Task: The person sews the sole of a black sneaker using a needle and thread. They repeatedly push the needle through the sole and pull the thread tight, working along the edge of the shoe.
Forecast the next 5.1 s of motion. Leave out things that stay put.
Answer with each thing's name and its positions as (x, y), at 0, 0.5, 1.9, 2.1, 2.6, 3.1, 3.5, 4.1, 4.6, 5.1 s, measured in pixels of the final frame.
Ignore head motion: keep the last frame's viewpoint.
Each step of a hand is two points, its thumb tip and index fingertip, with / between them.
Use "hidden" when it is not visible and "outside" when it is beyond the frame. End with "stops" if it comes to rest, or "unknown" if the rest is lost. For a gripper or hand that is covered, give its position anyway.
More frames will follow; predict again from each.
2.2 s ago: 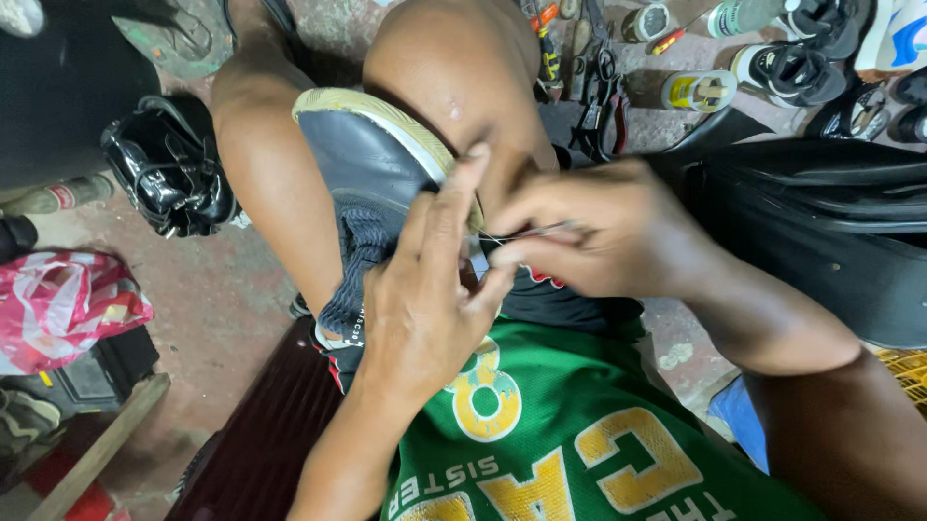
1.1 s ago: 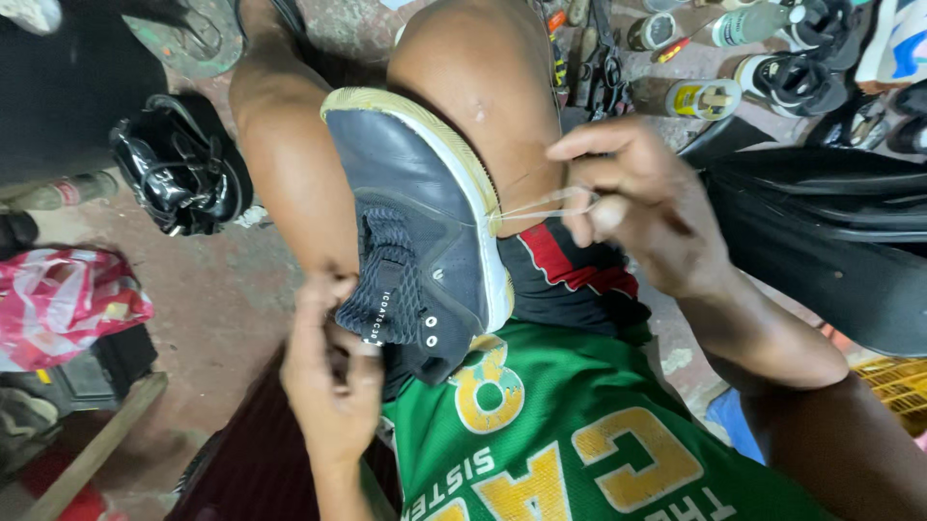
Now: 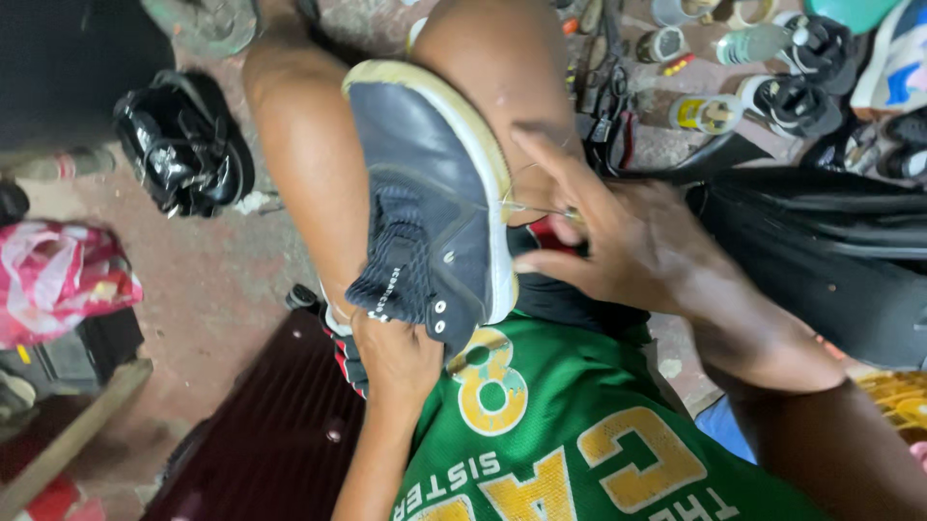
black sneaker with white and tan sole: (430, 214) (431, 217) (444, 209) (446, 215) (437, 245) (433, 242) (437, 241) (441, 230) (446, 240) (444, 232)
wooden-handled stitching awl: (565, 213) (562, 208) (511, 163) (512, 174) (514, 203) (516, 231) (519, 218) hidden hidden (510, 186)
white sewing thread: (527, 207) (532, 210) hidden (524, 161) (547, 175) (542, 153) stops
left hand: (434, 298)/(432, 281) (422, 286)/(416, 295) (437, 295)/(439, 247) (459, 363)/(443, 263) (422, 328)/(422, 265) (429, 326)/(431, 263) (437, 324)/(438, 268) (478, 340)/(485, 301) (486, 352)/(497, 338) (491, 331)/(493, 318)
right hand: (531, 266)/(532, 137) (517, 234)/(539, 187) (464, 139)/(489, 165) (552, 114)/(536, 124) (624, 189)/(605, 164) (531, 244)/(503, 217) (540, 232)/(511, 206) (557, 220)/(521, 194) (548, 220)/(516, 185) (532, 193)/(518, 181)

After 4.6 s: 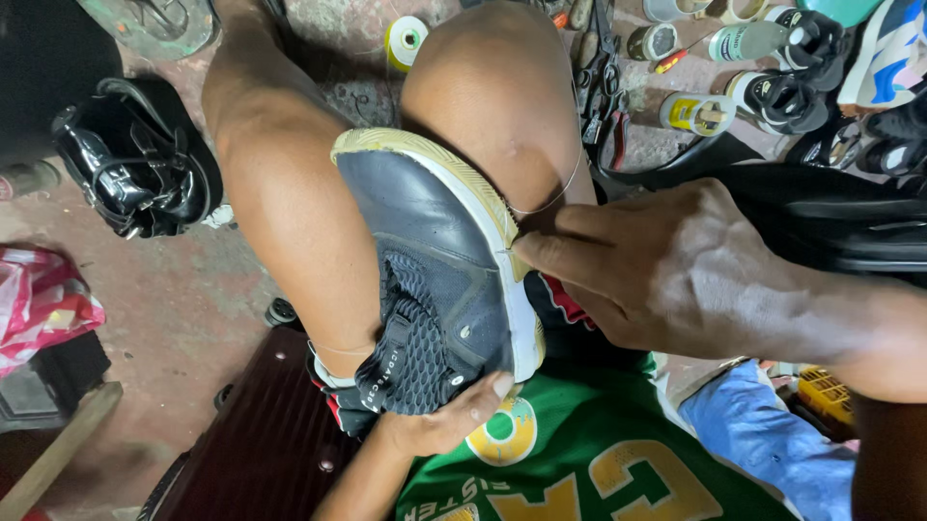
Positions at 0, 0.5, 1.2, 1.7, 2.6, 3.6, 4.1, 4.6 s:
black sneaker with white and tan sole: (442, 272) (441, 267) (438, 260) (433, 258) (440, 266) (492, 245) (489, 248) (468, 259)
wooden-handled stitching awl: hidden (525, 247) (542, 247) (554, 247) hidden (625, 212) (626, 218) (611, 225)
white sewing thread: (550, 203) (550, 203) hidden hidden hidden (285, 424) (394, 415) (361, 422)
left hand: (491, 393)/(500, 378) (496, 376)/(498, 361) (495, 345)/(489, 322) (491, 344)/(482, 319) (478, 374)/(469, 334) (251, 418)/(241, 412) (393, 402)/(377, 398) (396, 417)/(344, 379)
right hand: (567, 280)/(531, 245) (551, 255)/(534, 242) (542, 258)/(534, 241) (521, 255)/(529, 238) (516, 254)/(523, 243) (588, 217)/(592, 213) (585, 218)/(590, 218) (572, 228)/(574, 216)

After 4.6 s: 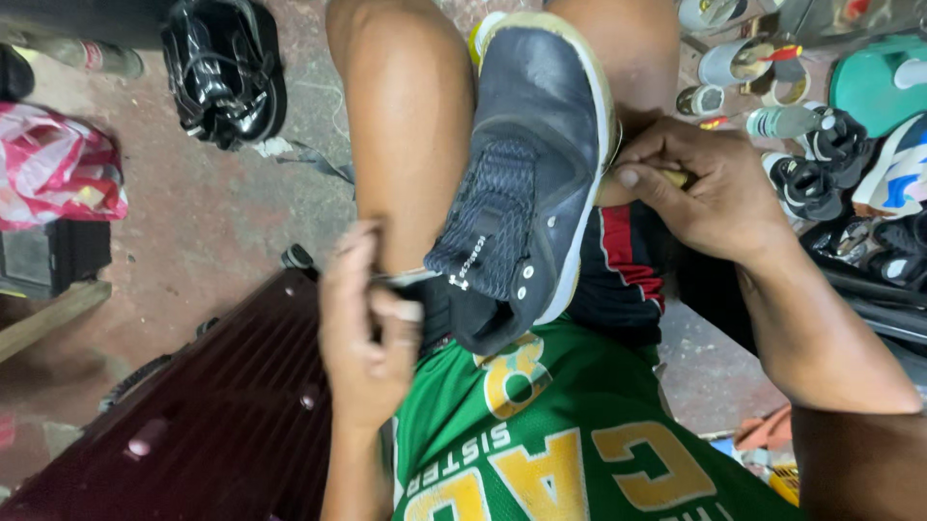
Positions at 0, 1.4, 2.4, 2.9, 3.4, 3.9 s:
black sneaker with white and tan sole: (524, 185) (477, 205) (483, 220) (486, 214) (485, 207) (479, 208)
wooden-handled stitching awl: (663, 175) hidden hidden hidden hidden (654, 143)
white sewing thread: (406, 275) (387, 267) (378, 268) (607, 146) (615, 136) (608, 160)
left hand: (424, 303)/(388, 252) (472, 220)/(487, 211) (497, 215)/(503, 214) (487, 227)/(498, 215) (486, 231)/(498, 217) (423, 297)/(438, 280)
right hand: (628, 173)/(631, 163) (607, 187)/(616, 167) (597, 195)/(606, 176) (616, 194)/(609, 180) (583, 194)/(621, 176) (660, 150)/(720, 143)

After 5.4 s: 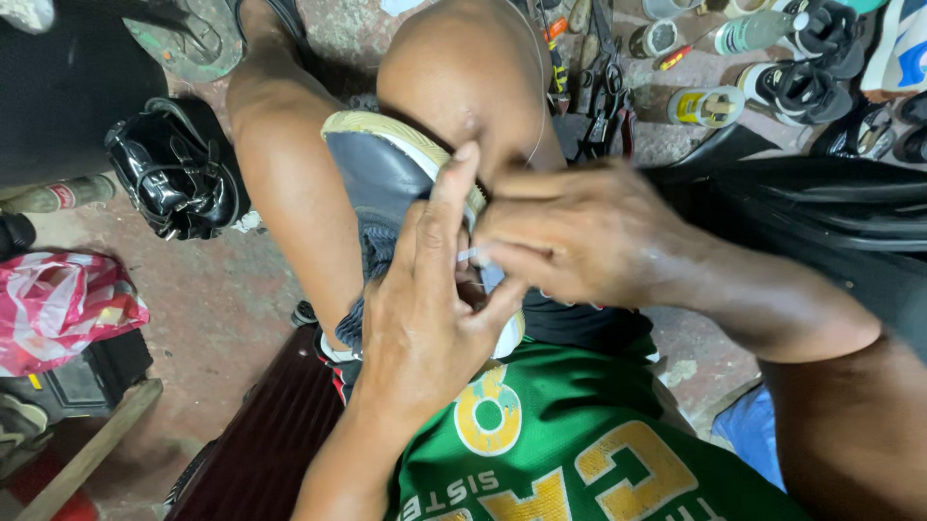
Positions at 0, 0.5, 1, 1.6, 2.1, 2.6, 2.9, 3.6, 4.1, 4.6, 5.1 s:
black sneaker with white and tan sole: (388, 210) (384, 213) (413, 258) (406, 254) (401, 258) (410, 250) (419, 249) (420, 250) (415, 252) (403, 222) (425, 248)
wooden-handled stitching awl: hidden hidden (590, 211) (532, 204) (529, 206) (511, 226) (563, 228) (602, 191) (471, 220) (434, 159) (574, 125)
white sewing thread: (478, 268) (524, 179) (530, 220) (521, 192) (512, 197) (490, 226) (526, 211) (538, 218) (508, 148) (501, 110) (512, 175)
left hand: (527, 279)/(460, 145) (533, 282)/(443, 136) (347, 345)/(296, 294) (322, 380)/(321, 426) (394, 368)/(392, 364) (405, 320)/(411, 325) (404, 319)/(406, 310) (413, 333)/(416, 315) (423, 334)/(415, 308) (418, 306)/(418, 281) (403, 362)/(418, 290)
right hand: (514, 244)/(519, 234) (737, 100)/(723, 66) (582, 225)/(548, 162) (474, 263)/(479, 158) (467, 262)/(471, 159) (454, 275)/(460, 162) (528, 284)/(521, 144) (553, 213)/(565, 223) (425, 212)/(451, 222) (390, 146)/(420, 165) (645, 67)/(620, 70)

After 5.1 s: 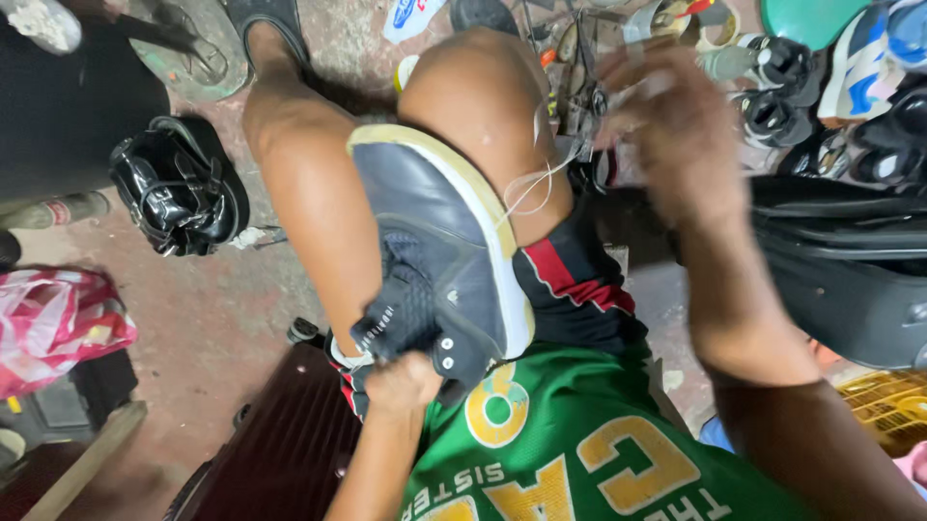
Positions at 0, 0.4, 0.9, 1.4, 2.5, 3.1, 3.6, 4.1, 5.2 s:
wooden-handled stitching awl: (584, 145) (560, 187) (532, 238) (527, 237) (514, 219) (519, 221) (513, 219) (509, 216) hidden
white sewing thread: (529, 188) (550, 178) (550, 178) (550, 178) (550, 178) (550, 178) hidden hidden hidden
left hand: (420, 367)/(432, 298) (393, 338)/(406, 258) (396, 343)/(408, 261) (402, 346)/(403, 249) (477, 381)/(489, 346) (487, 369)/(495, 333) (494, 358)/(504, 329) (498, 348)/(508, 312) (475, 347)/(477, 311)
right hand: (647, 95)/(624, 98) (658, 170)/(644, 153) (546, 243)/(520, 224) (537, 246)/(514, 225) (562, 238)/(523, 212) (550, 229)/(525, 224) (533, 223)/(527, 232) (523, 221)/(521, 232) (504, 217)/(517, 209)

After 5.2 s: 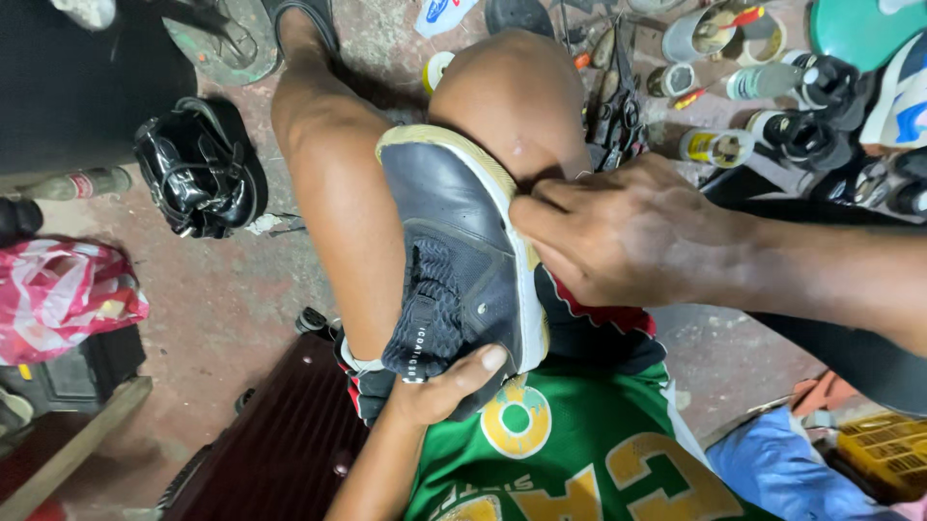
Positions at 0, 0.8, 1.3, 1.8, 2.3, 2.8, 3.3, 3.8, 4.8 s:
black sneaker with white and tan sole: (461, 260) (500, 251) (491, 254) (472, 259) (471, 264) (469, 260) (466, 264) stops
wooden-handled stitching awl: hidden (639, 215) (635, 226) (631, 251) (588, 255) (552, 238) hidden hidden (566, 221)
white sewing thread: hidden (355, 357) (397, 384) (412, 377) (403, 361) (395, 347) (391, 349) (389, 351) (538, 230)
left hand: (488, 360)/(493, 323) (412, 376)/(383, 355) (373, 410)/(370, 405) (436, 383)/(446, 382) (464, 294)/(469, 257) (479, 255)/(480, 230) (478, 254)/(480, 230) (478, 264)/(479, 240) (463, 324)/(470, 299)
right hand: (535, 233)/(550, 225) (606, 221)/(608, 211) (592, 234)/(595, 220) (584, 258)/(581, 250) (600, 267)/(594, 255) (569, 247)/(562, 230) (563, 251)/(559, 233) (568, 247)/(560, 239) (583, 228)/(643, 188)

